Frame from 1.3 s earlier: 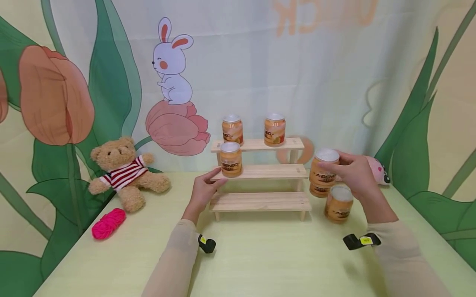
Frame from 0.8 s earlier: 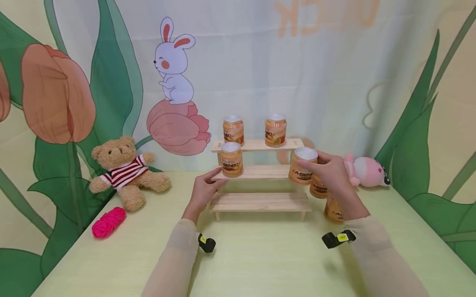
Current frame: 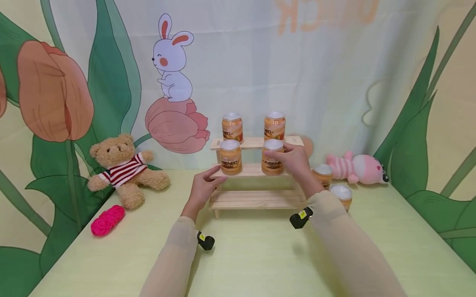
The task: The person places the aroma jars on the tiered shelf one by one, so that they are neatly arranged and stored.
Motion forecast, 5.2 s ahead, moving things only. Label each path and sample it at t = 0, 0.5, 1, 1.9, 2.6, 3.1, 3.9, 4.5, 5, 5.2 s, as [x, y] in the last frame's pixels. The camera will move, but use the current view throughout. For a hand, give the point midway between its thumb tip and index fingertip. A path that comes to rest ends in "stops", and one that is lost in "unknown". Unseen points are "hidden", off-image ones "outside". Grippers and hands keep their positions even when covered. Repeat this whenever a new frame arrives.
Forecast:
orange aroma jar with white lid: [341, 198] [341, 198] [341, 198] [341, 198] [341, 198] [338, 202] [337, 202] [338, 195] [325, 188] [318, 186]
right hand: [268, 146] [267, 146] [274, 147] [302, 160] [329, 173] [329, 189] [330, 192] [331, 184] [319, 179] [312, 177]

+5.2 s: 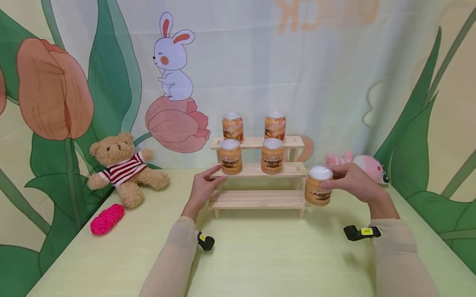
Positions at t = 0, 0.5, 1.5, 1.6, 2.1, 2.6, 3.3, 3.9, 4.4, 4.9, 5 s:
orange aroma jar with white lid: [318, 186] [289, 185] [252, 189] [250, 189] [243, 187] [240, 187] stops
right hand: [312, 177] [284, 176] [249, 179] [246, 179] [240, 177] [237, 175] [236, 174] [246, 175] [275, 156] [307, 152] [311, 153]

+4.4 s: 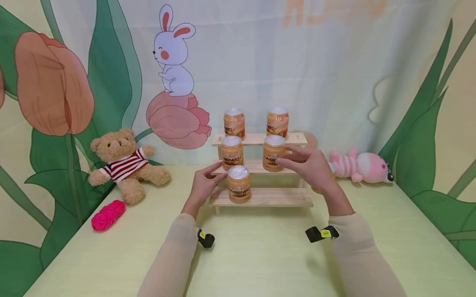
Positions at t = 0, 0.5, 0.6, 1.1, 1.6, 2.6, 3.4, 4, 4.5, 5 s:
orange aroma jar with white lid: [323, 178] [323, 178] [323, 178] [323, 178] [323, 178] [324, 179] [325, 169] [324, 164] [323, 162] [313, 165]
right hand: [277, 153] [310, 150] [314, 150] [318, 160] [315, 167] [315, 167] [318, 158] [317, 153] [316, 151] [306, 155]

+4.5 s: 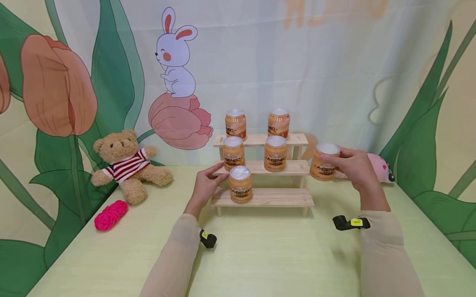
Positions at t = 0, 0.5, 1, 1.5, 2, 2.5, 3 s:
orange aroma jar with white lid: [324, 163] [314, 165] [302, 172] [291, 178] [280, 186] stops
right hand: [317, 152] [307, 155] [295, 164] [283, 170] [273, 177] stops

